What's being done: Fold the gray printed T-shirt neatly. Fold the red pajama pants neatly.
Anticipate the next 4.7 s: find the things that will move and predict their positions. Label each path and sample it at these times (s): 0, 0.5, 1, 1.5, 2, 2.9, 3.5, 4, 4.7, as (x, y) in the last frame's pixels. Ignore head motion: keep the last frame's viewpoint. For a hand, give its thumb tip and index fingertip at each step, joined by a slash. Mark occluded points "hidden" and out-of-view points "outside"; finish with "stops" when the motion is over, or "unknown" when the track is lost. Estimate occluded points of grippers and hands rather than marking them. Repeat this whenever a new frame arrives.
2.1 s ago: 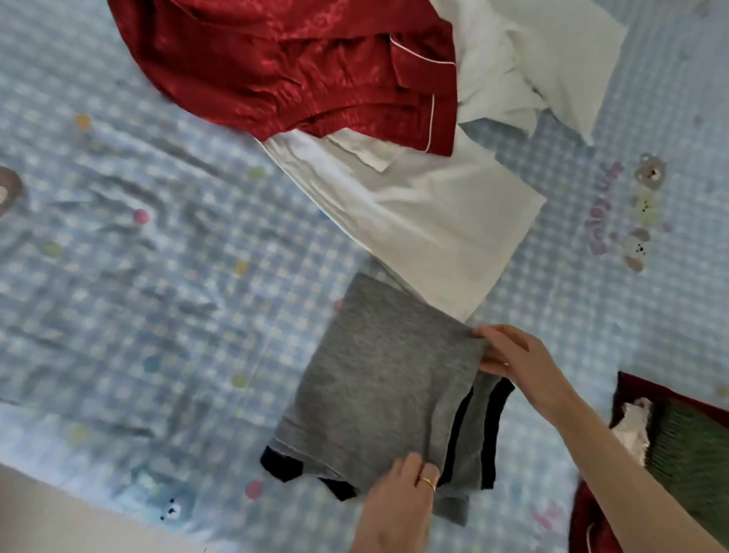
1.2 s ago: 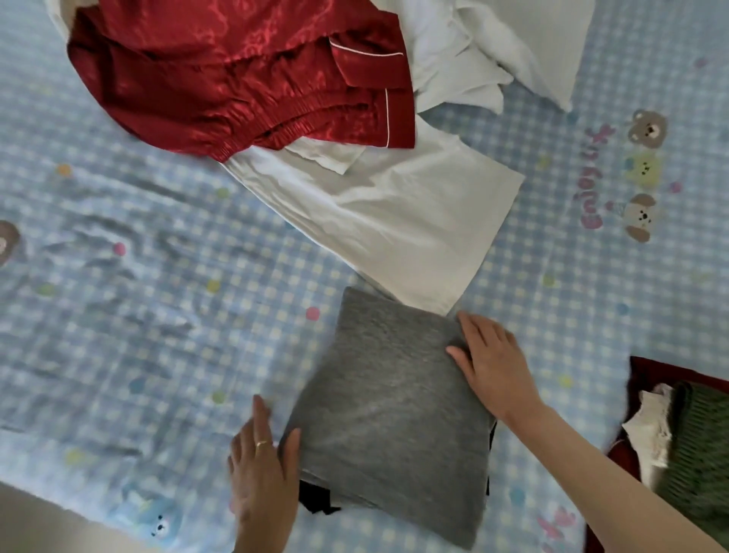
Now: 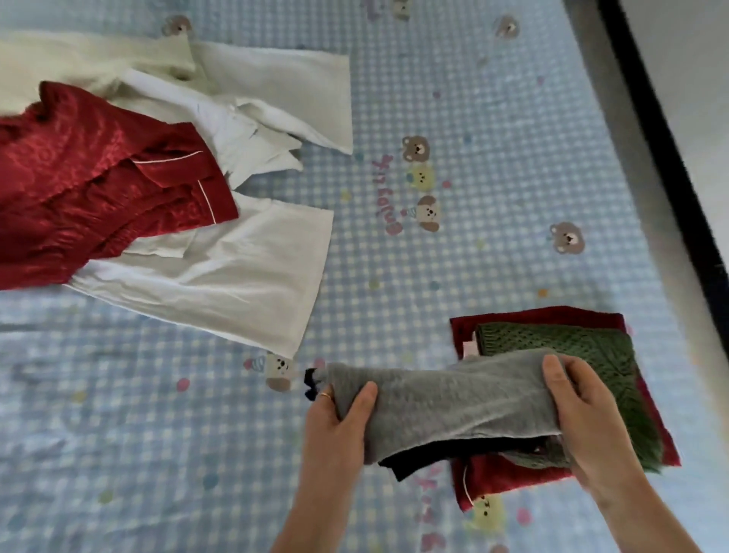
gray T-shirt with black trim: (444, 408) (595, 365) (569, 402) (547, 371) stops
red satin pajama pants: (97, 188) (97, 188) (97, 188) (97, 188) (97, 188) (155, 209) (96, 272) (45, 380) outside
left hand: (371, 383)/(370, 383) (533, 393)/(516, 384) (507, 456)/(495, 454) (539, 417)/(526, 352) (235, 426)/(205, 398) (64, 307)/(79, 271) outside unknown
right hand: (544, 358)/(527, 364) (697, 403)/(690, 404) (653, 448)/(665, 441) (575, 390)/(592, 358) (405, 329)/(403, 309) (164, 214)/(154, 195) outside/(20, 278) outside unknown

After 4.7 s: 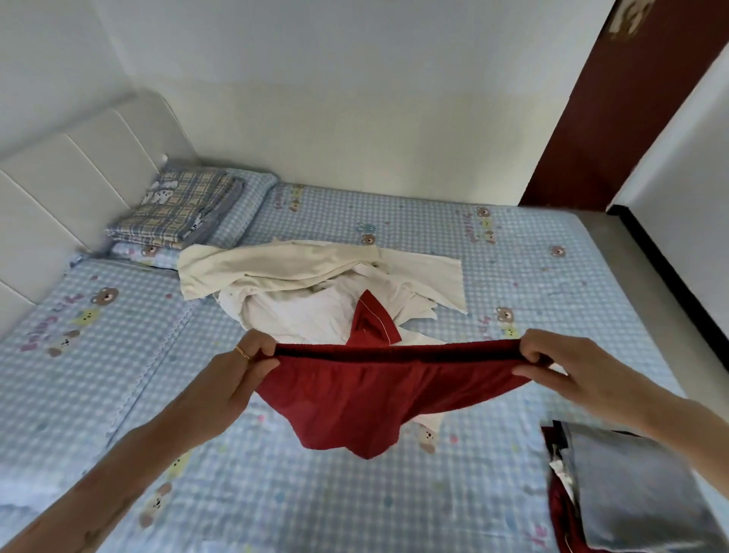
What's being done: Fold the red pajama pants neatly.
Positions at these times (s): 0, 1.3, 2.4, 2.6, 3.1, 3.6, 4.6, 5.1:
red satin pajama pants: (364, 388) (392, 430) (210, 397) (231, 390) (246, 402) (246, 401) (292, 406) (317, 400)
left hand: (273, 362)/(272, 362) (321, 479)/(332, 467) (135, 437)/(129, 426) (237, 438)/(248, 437) (237, 466)/(250, 450) (290, 506)/(308, 482) (365, 523)/(375, 508) (375, 472)/(387, 461)
right hand: (515, 368)/(539, 366) (389, 328)/(389, 329) (183, 345)/(187, 333) (252, 398)/(256, 395) (350, 456)/(359, 460) (384, 469)/(379, 461) (473, 451)/(468, 439) (449, 464)/(448, 456)

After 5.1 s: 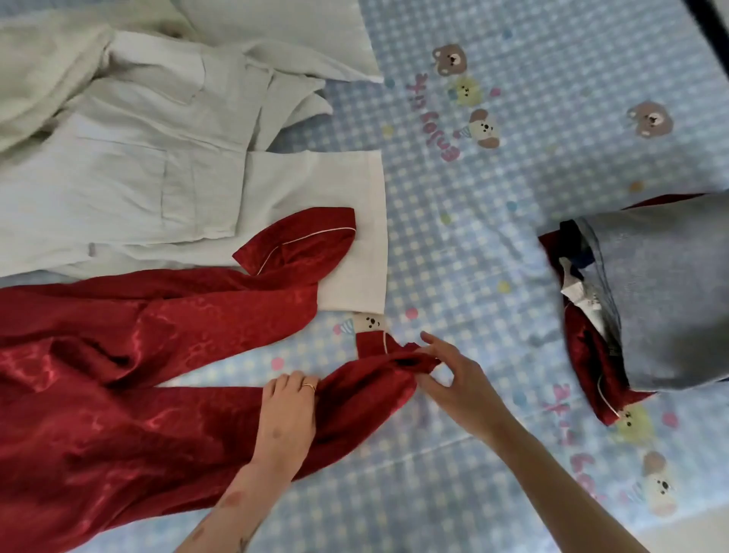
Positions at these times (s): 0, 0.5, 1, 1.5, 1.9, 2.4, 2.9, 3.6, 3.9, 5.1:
red satin pajama pants: (120, 382) (159, 384) (149, 401) (158, 402) (168, 410) (161, 406) (118, 416) (131, 415) (122, 391) (99, 475)
left hand: (301, 418)/(315, 393) (358, 443)/(349, 413) (338, 459)/(339, 453) (207, 526)/(212, 495) (215, 526)/(228, 486) outside outside outside outside outside
right hand: (413, 375)/(409, 365) (484, 346)/(505, 338) (487, 387)/(488, 383) (556, 455)/(526, 429) (477, 336)/(473, 318) outside/(181, 522) outside (193, 359)/(215, 338) (191, 272)/(193, 257) (129, 470)/(167, 457)

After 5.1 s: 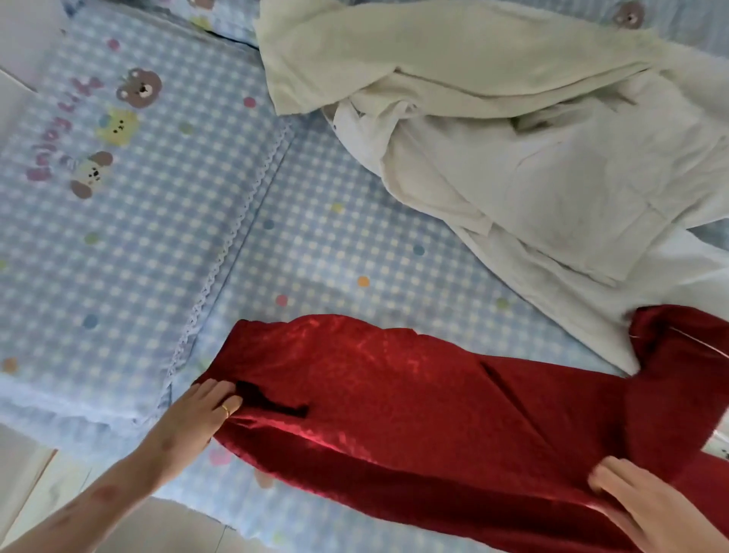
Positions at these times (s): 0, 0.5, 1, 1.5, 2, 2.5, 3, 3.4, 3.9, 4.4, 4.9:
red satin pajama pants: (456, 428) (464, 442) (473, 450) (525, 463) (545, 475) (639, 478) outside (694, 512) (587, 500) (490, 458) (437, 454)
left hand: (190, 436)/(233, 405) (222, 462)/(242, 428) outside/(569, 539) outside/(566, 528) outside outside outside outside (534, 481)/(493, 440) (362, 481)/(354, 441) (274, 429)/(238, 419)
right hand: (595, 485)/(592, 482) (564, 541)/(569, 518) (691, 356)/(725, 326) outside outside outside outside outside outside (488, 355)/(492, 356) (360, 355)/(366, 346)

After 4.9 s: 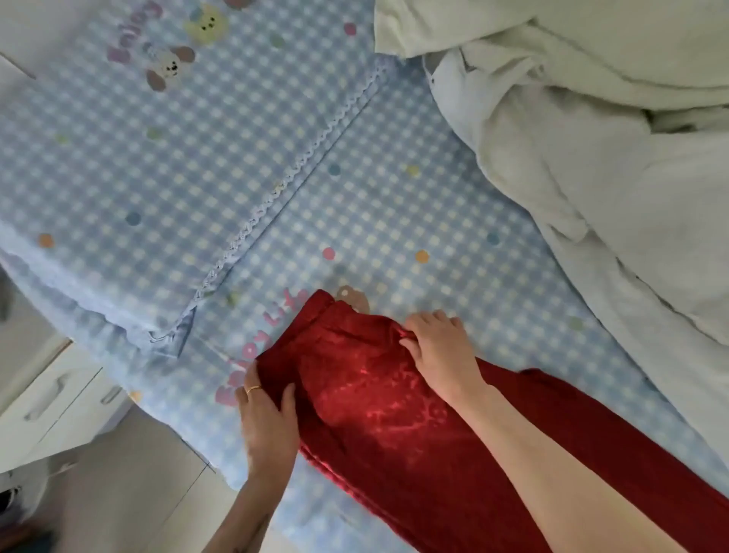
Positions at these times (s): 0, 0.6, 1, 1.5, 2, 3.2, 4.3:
red satin pajama pants: (456, 468) (425, 444) (496, 458) outside outside outside outside
left hand: (289, 386)/(255, 363) (271, 362)/(254, 350) (378, 460)/(362, 429) outside outside outside (523, 412)/(561, 419)
right hand: (401, 335)/(409, 328) (313, 307)/(310, 275) (424, 343)/(420, 335) (645, 477)/(621, 464) (672, 534)/(705, 517) outside outside/(540, 544)

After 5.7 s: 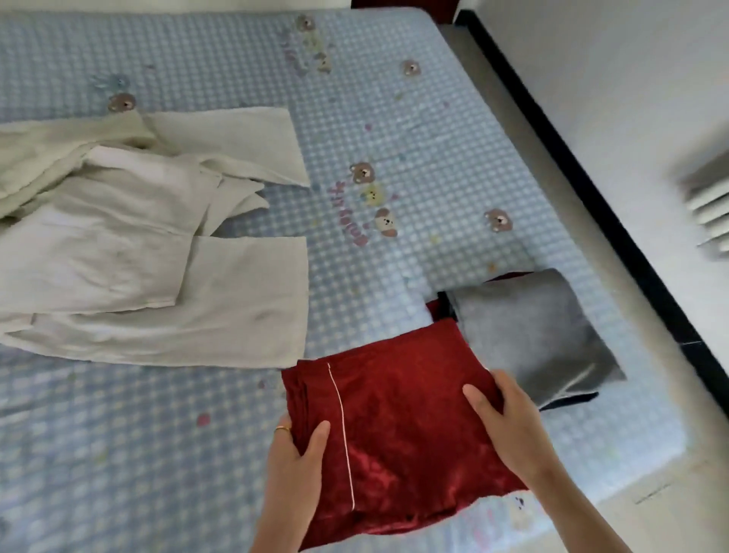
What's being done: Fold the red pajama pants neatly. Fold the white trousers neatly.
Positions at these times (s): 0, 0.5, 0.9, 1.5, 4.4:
red satin pajama pants: (399, 428) (521, 326) (503, 354) stops
cream-white trousers: (51, 148) (51, 148) (51, 148) (51, 148) (144, 529)
left hand: (324, 423)/(314, 409) (482, 327)/(470, 323) (483, 375)/(467, 364) (497, 379)/(475, 334) outside
right hand: (464, 386)/(474, 394) (628, 296)/(627, 307) (595, 344)/(601, 349) (529, 324)/(546, 306) (318, 461)/(297, 434)

